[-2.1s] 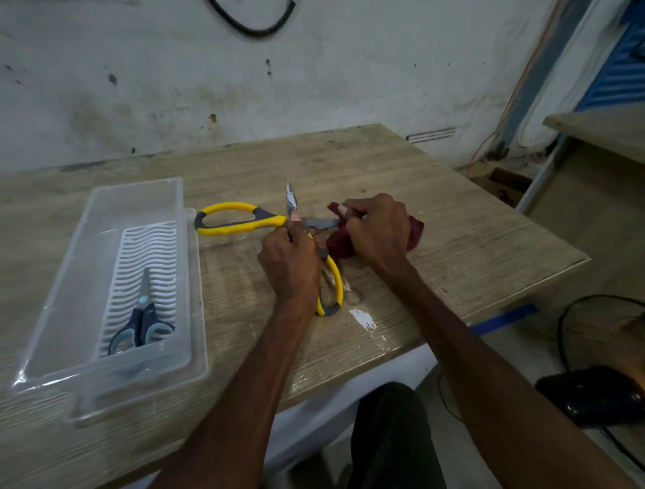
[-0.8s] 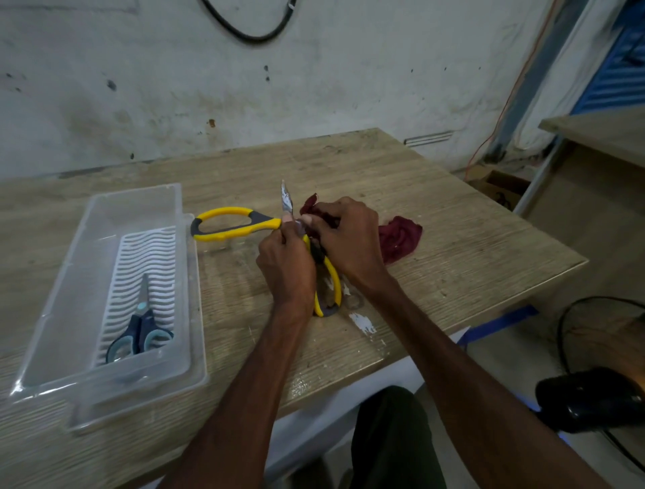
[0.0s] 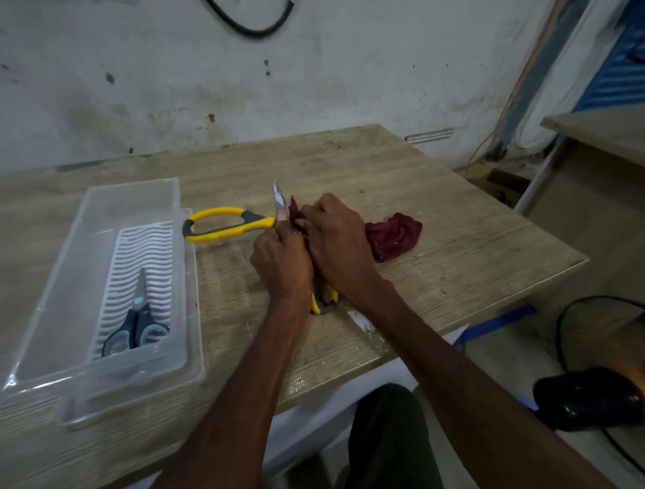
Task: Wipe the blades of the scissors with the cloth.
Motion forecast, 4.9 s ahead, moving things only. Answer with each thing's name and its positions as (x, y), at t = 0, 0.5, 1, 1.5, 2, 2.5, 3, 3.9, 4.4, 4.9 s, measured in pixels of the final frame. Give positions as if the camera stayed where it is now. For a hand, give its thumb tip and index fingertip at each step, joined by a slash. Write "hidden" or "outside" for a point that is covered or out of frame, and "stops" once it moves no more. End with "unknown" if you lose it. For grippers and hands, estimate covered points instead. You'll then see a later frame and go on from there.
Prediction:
yellow-handled scissors: (282, 224) (285, 223) (287, 222) (284, 225) (287, 223) (300, 225) (297, 221) (307, 222) stops
maroon cloth: (383, 238) (385, 236) (387, 236) (368, 233) (399, 233) (359, 210) (381, 229) (389, 229) (393, 228) (396, 231)
left hand: (278, 211)/(288, 228) (280, 211)/(286, 227) (280, 209)/(294, 224) (278, 212)/(289, 231) (284, 208)/(293, 230) (296, 210)/(310, 227) (295, 207)/(313, 234) (303, 219)/(310, 234) (299, 221)/(305, 235) (302, 223)/(305, 236)
right hand: (302, 216)/(308, 228) (311, 219)/(310, 224) (307, 223)/(306, 218) (334, 220)/(328, 218) (321, 229)/(311, 221) (350, 165)/(348, 157) (296, 195)/(292, 190) (316, 197)/(311, 197) (319, 208)/(310, 206) (323, 212)/(311, 208)

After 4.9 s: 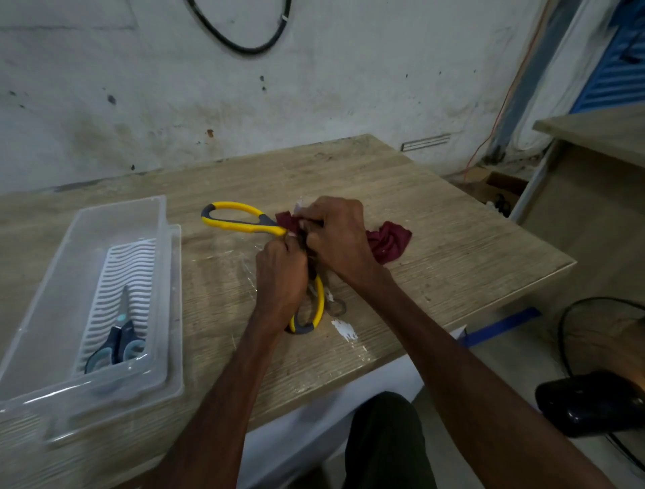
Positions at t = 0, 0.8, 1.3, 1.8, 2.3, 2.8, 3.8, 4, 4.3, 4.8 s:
maroon cloth: (379, 241) (380, 241) (378, 240) (359, 229) (381, 238) stops
left hand: (287, 236)/(292, 248) (284, 237)/(293, 248) (290, 232)/(298, 244) (291, 227)/(298, 245) (291, 229)/(297, 246) (296, 239)/(293, 241) (290, 245)/(292, 243) (290, 238)/(293, 234) (294, 229)/(301, 243) (298, 230)/(304, 252)
right hand: (306, 224)/(296, 221) (307, 227)/(297, 221) (309, 217)/(298, 209) (318, 202)/(312, 197) (292, 217)/(299, 213) (297, 224)/(302, 215) (298, 224)/(294, 223) (298, 228)/(293, 217) (296, 214)/(294, 210) (299, 220)/(293, 217)

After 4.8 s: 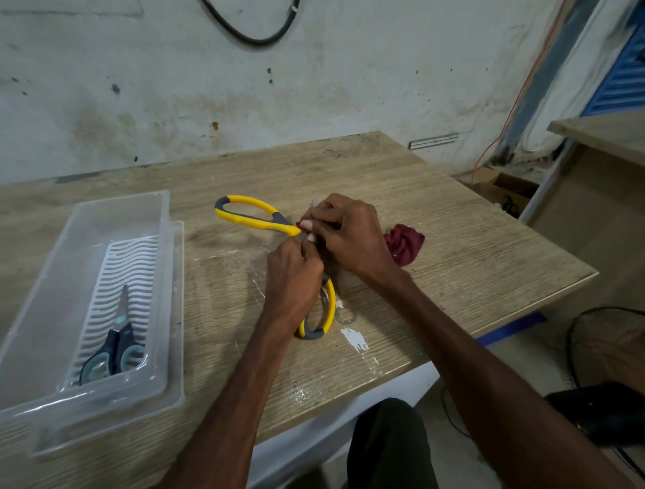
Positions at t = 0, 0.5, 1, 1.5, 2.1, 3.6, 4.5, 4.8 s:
maroon cloth: (395, 244) (400, 243) (396, 245) (398, 243) (396, 241) (401, 243) (396, 239) (380, 236)
left hand: (308, 232)/(313, 255) (304, 240)/(301, 236) (308, 231)/(315, 248) (308, 235)/(308, 248) (308, 232)/(310, 252) (330, 247)/(325, 271) (321, 227)/(336, 258) (314, 222)/(326, 252)
right hand: (308, 221)/(303, 218) (311, 221)/(311, 210) (315, 225)/(313, 226) (317, 207)/(314, 204) (318, 194)/(315, 195) (316, 217)/(314, 221) (327, 195)/(324, 193) (335, 203)/(330, 204)

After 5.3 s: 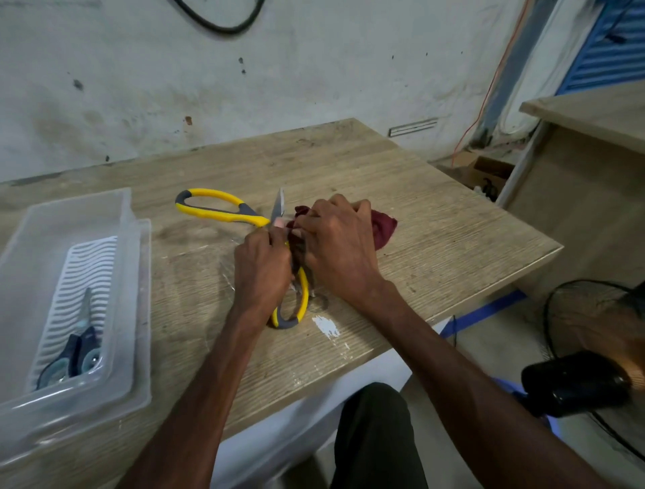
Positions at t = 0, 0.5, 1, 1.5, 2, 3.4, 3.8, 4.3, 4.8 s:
yellow-handled scissors: (275, 225) (274, 225) (262, 226) (244, 226) (227, 229) (248, 222) (243, 224) (252, 223) (250, 223)
maroon cloth: (373, 227) (330, 221) (323, 220) (323, 222) (365, 229) (363, 234) (345, 229) (367, 230) (371, 229)
left hand: (279, 214)/(290, 239) (282, 210)/(295, 244) (260, 215)/(275, 234) (246, 216)/(267, 235) (233, 208)/(257, 232) (242, 208)/(266, 232) (240, 205)/(271, 233) (251, 201)/(277, 232) (249, 204)/(283, 237)
right hand: (301, 229)/(305, 240) (339, 233)/(338, 242) (323, 224)/(327, 229) (327, 224)/(325, 235) (308, 216)/(310, 229) (285, 220)/(294, 233) (311, 215)/(309, 224) (308, 215)/(310, 232) (298, 220)/(296, 211)

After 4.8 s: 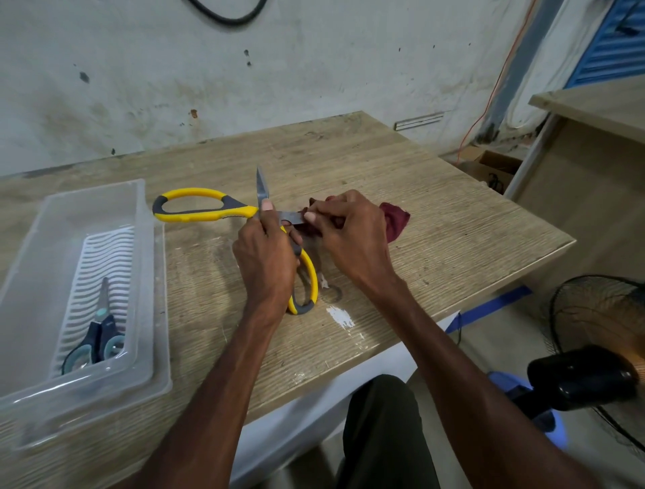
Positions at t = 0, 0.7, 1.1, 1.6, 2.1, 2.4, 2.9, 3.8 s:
maroon cloth: (385, 221) (380, 225) (380, 223) (377, 225) (386, 219) (386, 220) (324, 219) (374, 213)
left hand: (264, 195)/(297, 229) (265, 197)/(286, 223) (271, 199)/(297, 231) (265, 198)/(292, 223) (262, 201)/(291, 228) (265, 195)/(292, 230) (267, 202)/(292, 225) (259, 216)/(235, 247)
right hand: (311, 212)/(309, 203) (296, 214)/(294, 217) (306, 205)/(304, 209) (293, 217)/(292, 217) (299, 206)/(295, 205) (309, 224)/(315, 228) (334, 213)/(334, 202) (305, 217)/(292, 219)

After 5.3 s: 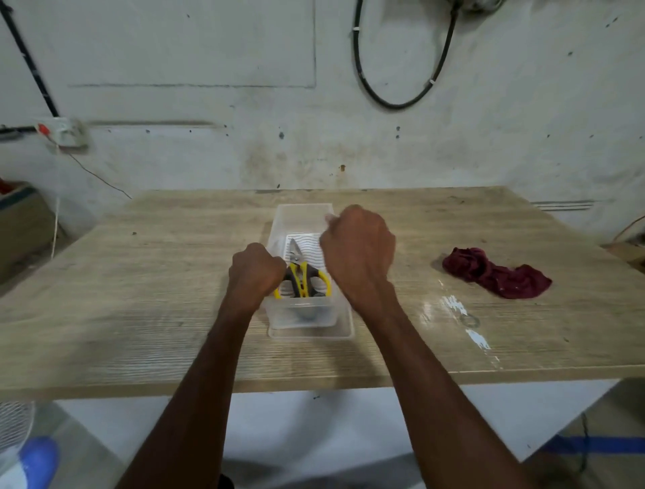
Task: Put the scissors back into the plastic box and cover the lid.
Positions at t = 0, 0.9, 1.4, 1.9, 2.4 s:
clear plastic box: (302, 267) (282, 283) stops
clear plastic lid: (314, 297) (294, 255) (280, 259) (284, 261) (279, 258)
left hand: (274, 258)/(261, 259) (240, 235)/(233, 261) (246, 233)/(253, 254) (239, 258)/(242, 269) (236, 259)/(241, 273)
right hand: (336, 219)/(344, 221) (245, 213)/(280, 229) (242, 253)/(277, 250) (238, 226)/(264, 208) (258, 245)/(281, 239)

